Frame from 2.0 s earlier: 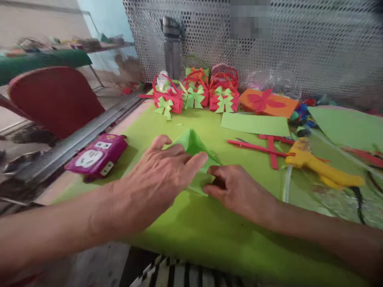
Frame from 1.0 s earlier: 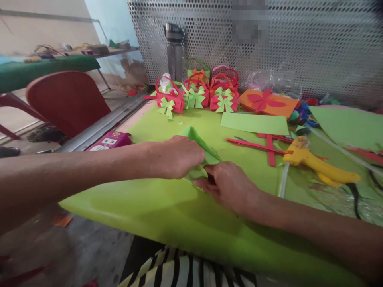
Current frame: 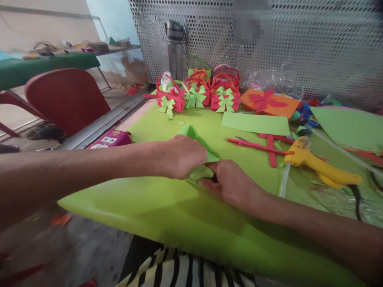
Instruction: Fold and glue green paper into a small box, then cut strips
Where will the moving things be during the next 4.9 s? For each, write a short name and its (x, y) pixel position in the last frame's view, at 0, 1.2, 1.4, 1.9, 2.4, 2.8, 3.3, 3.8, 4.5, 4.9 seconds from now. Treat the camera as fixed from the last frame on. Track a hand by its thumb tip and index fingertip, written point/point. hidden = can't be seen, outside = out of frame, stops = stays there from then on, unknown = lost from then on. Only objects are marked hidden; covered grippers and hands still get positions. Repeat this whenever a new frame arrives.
folded green paper box: (202, 155) (201, 157) (201, 155) (200, 149) (191, 157) stops
left hand: (185, 168)/(187, 174) (190, 168)/(190, 172) (188, 169)/(191, 173) (189, 170)/(192, 176) (201, 235)/(194, 190) (202, 241)/(195, 194) (203, 241)/(196, 196) (204, 237)/(197, 195) (200, 232)/(196, 197) (198, 233)/(194, 198)
right hand: (207, 180)/(209, 187) (217, 180)/(212, 171) (227, 196)/(207, 189) (221, 194)/(196, 183) (225, 192)/(199, 188) (231, 196)/(213, 196) (224, 194)/(219, 198) (221, 191)/(212, 192) (210, 186)/(209, 186) (211, 181)/(209, 186)

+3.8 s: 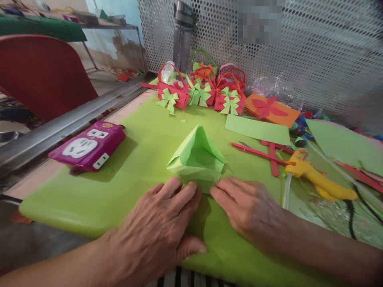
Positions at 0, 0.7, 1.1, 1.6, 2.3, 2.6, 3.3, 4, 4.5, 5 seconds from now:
left hand: (209, 254)/(199, 204) (203, 247)/(198, 206) (201, 248)/(196, 207) (201, 243)/(196, 206) (214, 262)/(204, 196) (218, 274)/(203, 201) (214, 273)/(203, 199) (217, 269)/(203, 203) (215, 266)/(202, 206) (212, 261)/(204, 201)
right hand: (227, 200)/(215, 201) (214, 194)/(212, 194) (215, 189)/(212, 194) (211, 182)/(212, 189) (211, 181)/(213, 188) (219, 180)/(215, 184) (228, 207)/(207, 189) (205, 184)/(215, 186) (209, 179)/(213, 181) (206, 186)/(211, 177)

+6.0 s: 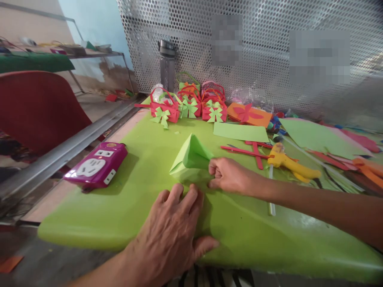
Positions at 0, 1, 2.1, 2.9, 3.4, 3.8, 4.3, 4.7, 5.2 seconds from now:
folded green paper box: (191, 163) (211, 160) (230, 142) (223, 138) (231, 145) (228, 147) (226, 146) (235, 148) (233, 148)
left hand: (216, 244)/(203, 201) (199, 207)/(207, 185) (216, 120)/(223, 115) (204, 131)/(196, 120) (221, 130)/(233, 133) (220, 130)/(230, 136) (224, 121)/(214, 135) (231, 128)/(222, 143) (231, 126)/(236, 134)
right hand: (210, 185)/(211, 178) (229, 162)/(226, 147) (241, 130)/(259, 95) (244, 132)/(246, 109) (244, 144)/(249, 107) (246, 137)/(240, 141) (250, 143)/(243, 146) (248, 137)/(248, 134) (251, 141)/(243, 137)

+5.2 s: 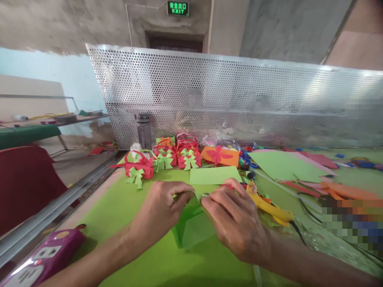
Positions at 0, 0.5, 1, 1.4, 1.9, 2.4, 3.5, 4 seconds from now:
left hand: (190, 193)/(198, 198) (188, 191)/(195, 195) (189, 192)/(197, 194) (191, 194)/(196, 200) (193, 194)/(199, 204) (194, 194)/(200, 202) (199, 199)/(201, 204) (193, 198)/(198, 200)
right hand: (208, 208)/(201, 203) (206, 212)/(198, 205) (211, 211)/(197, 203) (211, 209)/(197, 201) (213, 205)/(197, 198) (214, 202)/(197, 198) (208, 202)/(199, 199) (210, 204)/(205, 207)

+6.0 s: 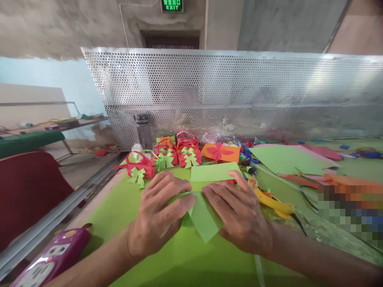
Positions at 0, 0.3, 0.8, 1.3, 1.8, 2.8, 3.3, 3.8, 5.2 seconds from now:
folded green paper box: (201, 214) (203, 214) (205, 211) (209, 208) (209, 206) (206, 209) (202, 210) (203, 213) (207, 220)
left hand: (185, 198)/(197, 205) (186, 198)/(196, 206) (188, 199)/(199, 204) (192, 201)/(204, 202) (194, 205)/(204, 206) (202, 213)/(206, 204) (192, 202)/(199, 194) (196, 209)/(204, 206) (200, 209)/(200, 229)
right hand: (218, 205)/(203, 192) (219, 208)/(203, 192) (223, 208)/(206, 195) (224, 202)/(209, 197) (223, 203)/(209, 199) (215, 199)/(205, 195) (216, 196)/(206, 195) (212, 197)/(207, 197) (212, 203)/(206, 196)

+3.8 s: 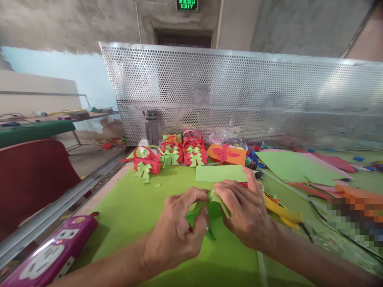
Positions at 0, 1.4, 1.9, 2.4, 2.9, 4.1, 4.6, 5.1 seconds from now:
folded green paper box: (211, 211) (214, 219) (212, 219) (206, 216) (211, 203) (206, 201) stops
left hand: (204, 207)/(212, 204) (208, 208)/(208, 227) (211, 206)/(218, 221) (208, 195)/(208, 215) (203, 193)/(211, 196) (206, 194)/(207, 188) (208, 197)/(211, 194) (202, 189)/(204, 195)
right hand: (220, 196)/(215, 196) (221, 202)/(214, 196) (217, 202)/(210, 188) (215, 207)/(206, 186) (214, 190)/(215, 188) (214, 193)/(217, 203) (214, 197)/(216, 206) (214, 195)/(219, 204)

